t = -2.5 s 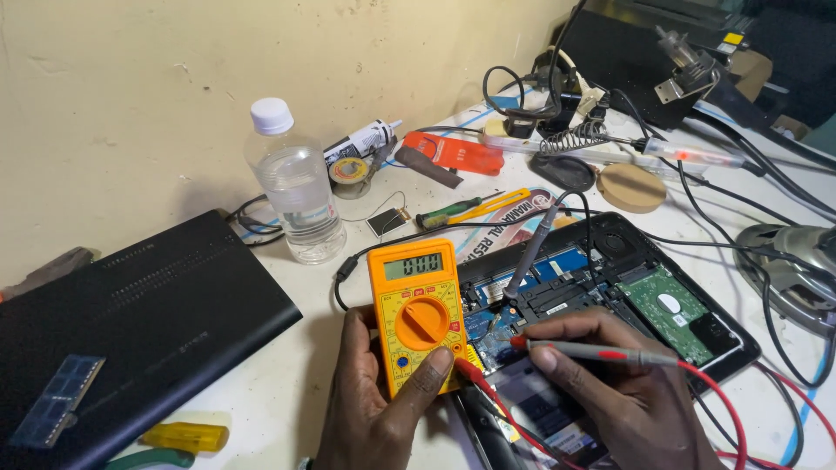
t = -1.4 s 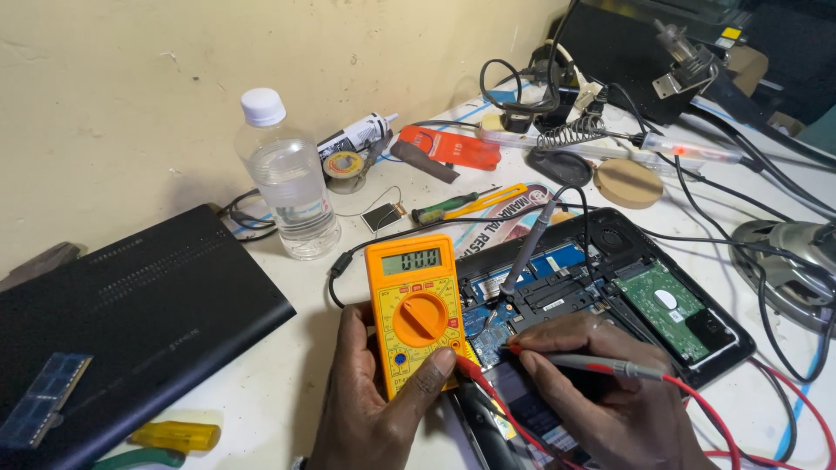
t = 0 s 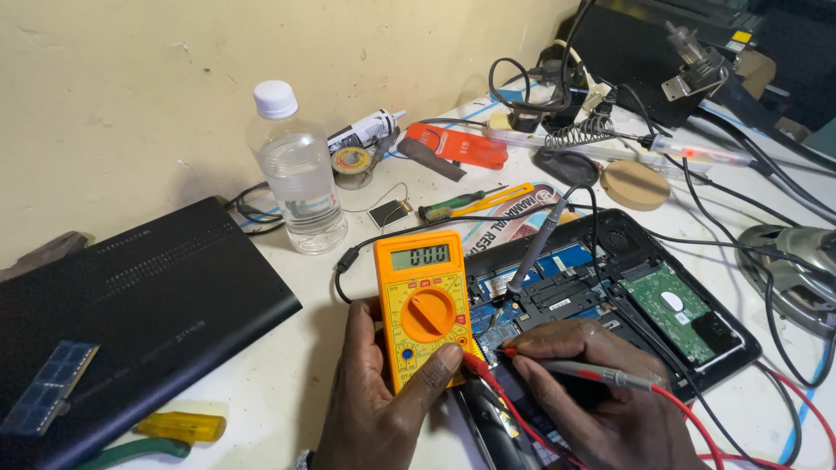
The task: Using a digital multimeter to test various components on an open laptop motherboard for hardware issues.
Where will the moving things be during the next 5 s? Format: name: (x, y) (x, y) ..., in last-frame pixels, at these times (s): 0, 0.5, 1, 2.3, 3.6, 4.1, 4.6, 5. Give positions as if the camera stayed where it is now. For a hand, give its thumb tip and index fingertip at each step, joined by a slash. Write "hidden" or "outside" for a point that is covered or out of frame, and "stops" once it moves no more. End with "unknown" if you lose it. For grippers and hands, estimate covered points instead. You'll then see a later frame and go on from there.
yellow digital multimeter: (426, 312) (425, 310) (423, 311) (425, 310) (426, 310) (425, 309) (422, 307) (410, 297)
red and grey test probe: (580, 369) (579, 369) (582, 371) (577, 371) (578, 371) (577, 370) (582, 373) (596, 382)
left hand: (452, 348)/(422, 308) (453, 346)/(420, 308) (451, 345)/(417, 308) (453, 346)/(416, 306) (452, 344)/(415, 305) (454, 345)/(417, 305) (451, 339)/(415, 307) (438, 329)/(401, 294)
right hand: (519, 369)/(514, 353) (517, 367)/(514, 357) (519, 369)/(514, 353) (513, 368)/(514, 359) (517, 369)/(515, 355) (517, 367)/(515, 357) (523, 377)/(517, 356) (537, 382)/(532, 361)

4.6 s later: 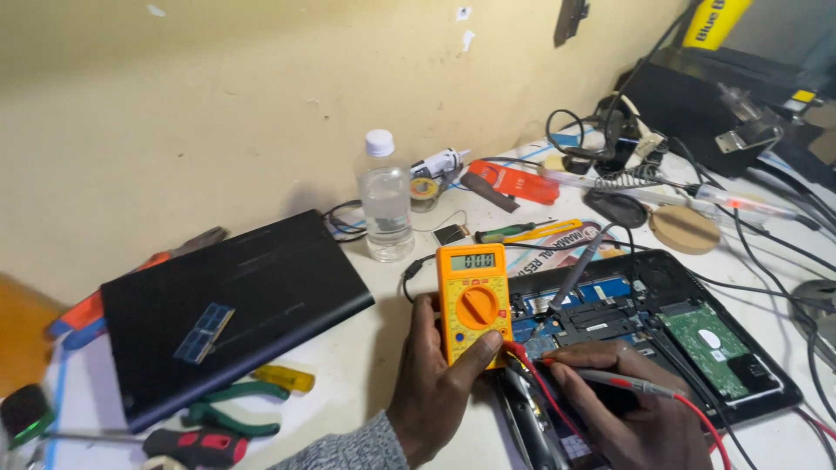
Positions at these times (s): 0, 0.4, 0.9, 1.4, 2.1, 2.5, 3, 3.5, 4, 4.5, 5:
yellow digital multimeter: (475, 307) (467, 297) (464, 289) (431, 302) (371, 384) (353, 398) (360, 401) (363, 396) (364, 405) stops
red and grey test probe: (609, 379) (620, 386) (787, 359) (706, 352) (592, 270) (529, 317) (483, 313) (498, 311) (562, 264) (541, 307) (515, 316)
open laptop with exposed motherboard: (627, 349) (627, 349) (617, 349) (546, 339) (495, 338) stops
left hand: (497, 334)/(469, 307) (488, 324)/(458, 295) (491, 311)/(451, 279) (458, 316)/(422, 301) (408, 405)/(362, 382) (385, 417)/(344, 380) (388, 421)/(351, 386) (384, 418)/(355, 386) (407, 409)/(352, 379) (403, 401)/(353, 377) (396, 398)/(347, 384)
right hand: (556, 375)/(553, 359) (567, 379)/(565, 362) (751, 352)/(764, 319) (665, 362)/(661, 317) (562, 285)/(525, 276) (505, 330)/(492, 324) (461, 327)/(458, 352) (474, 329)/(468, 330) (538, 278)/(534, 278) (514, 322)/(507, 327) (489, 331)/(489, 343)

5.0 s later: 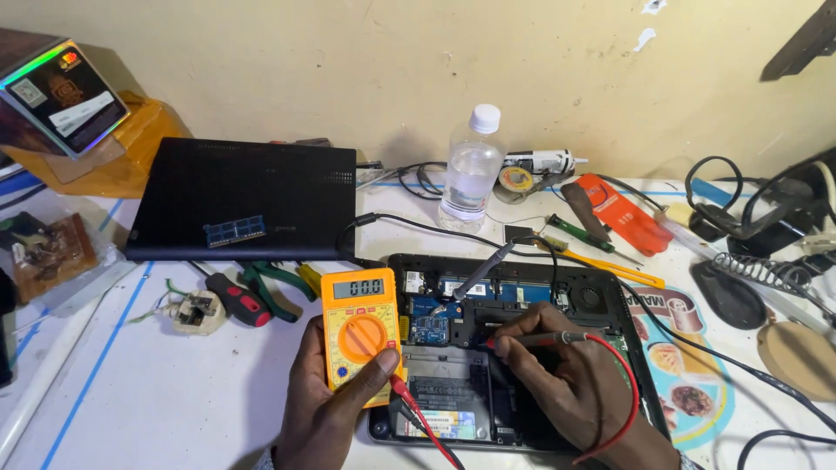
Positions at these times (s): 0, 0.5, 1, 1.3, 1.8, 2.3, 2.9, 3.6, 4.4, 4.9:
yellow digital multimeter: (362, 337) (365, 335) (366, 335) (371, 332) (374, 332) (380, 318) (384, 316) (382, 317) stops
red and grey test probe: (536, 341) (534, 342) (535, 341) (535, 344) (536, 343) (535, 344) (535, 344) (544, 353) (676, 339) (620, 342)
left hand: (390, 349)/(362, 316) (392, 347)/(362, 320) (395, 347)/(368, 320) (401, 347)/(369, 309) (403, 347)/(372, 314) (410, 334)/(380, 299) (412, 334)/(382, 295) (413, 334)/(381, 299) (407, 332)/(365, 304) (406, 334)/(367, 302)
right hand: (502, 341)/(499, 351) (503, 342)/(501, 345) (505, 344)/(500, 346) (504, 344)/(500, 348) (504, 345)/(501, 346) (501, 348)/(501, 348) (503, 347)/(499, 351) (514, 354)/(503, 352) (629, 328)/(632, 325) (579, 336)/(578, 338)

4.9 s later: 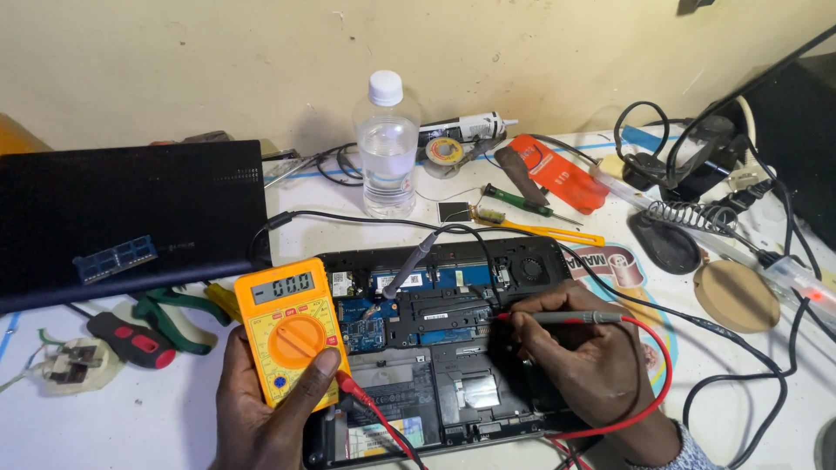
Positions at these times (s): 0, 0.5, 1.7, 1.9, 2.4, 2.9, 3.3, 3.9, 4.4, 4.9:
red and grey test probe: (559, 317) (553, 321) (551, 315) (551, 315) (549, 315) (548, 315) (555, 332) (545, 330) (544, 328) (556, 311)
right hand: (518, 318)/(518, 320) (516, 322)/(513, 319) (514, 314)/(509, 313) (511, 315)/(508, 313) (511, 315)/(507, 314) (510, 315)/(506, 314) (515, 323)/(511, 319) (506, 328)/(500, 325) (506, 325)/(500, 326) (520, 310)/(514, 307)

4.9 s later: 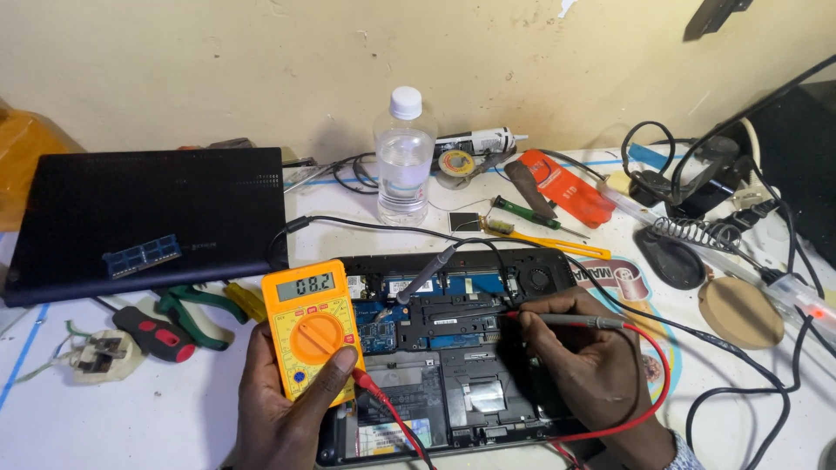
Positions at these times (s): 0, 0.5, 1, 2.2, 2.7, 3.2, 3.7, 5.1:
yellow digital multimeter: (313, 334) (315, 335) (316, 334) (318, 332) (325, 333) (327, 328) (335, 322) (340, 308)
red and grey test probe: (564, 320) (559, 322) (561, 316) (548, 293) (538, 297) (540, 301) (540, 303) (631, 306)
left hand: (347, 350)/(305, 315) (346, 349)/(306, 315) (347, 349)/(307, 317) (350, 347)/(311, 313) (356, 352)/(322, 309) (356, 352)/(328, 313) (364, 346)/(334, 306) (361, 313)/(344, 288)
right hand: (529, 317)/(523, 314) (523, 320)/(518, 316) (526, 314)/(520, 322) (514, 296)/(525, 312) (514, 298)/(525, 316) (519, 294)/(529, 315) (519, 296)/(530, 311) (603, 295)/(585, 276)

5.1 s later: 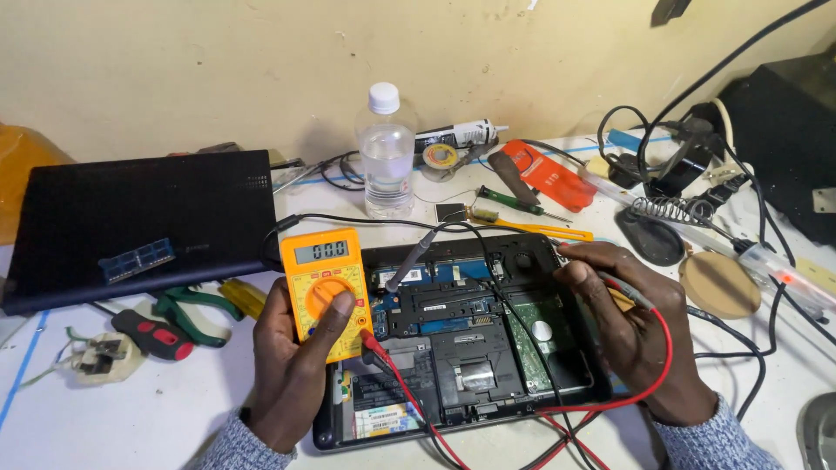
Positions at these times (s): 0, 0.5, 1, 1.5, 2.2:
yellow digital multimeter: (328, 298) (324, 302) (306, 347) (321, 380) (322, 381)
red and grey test probe: (604, 278) (565, 299) (548, 300) (550, 300) (636, 349)
left hand: (348, 300)/(332, 279) (336, 299)/(321, 282) (314, 344)/(298, 319) (324, 375)/(296, 325) (324, 387)/(284, 330)
right hand: (576, 269)/(560, 253) (541, 293)/(525, 267) (514, 310)/(507, 276) (519, 309)/(508, 280) (610, 331)/(600, 319)

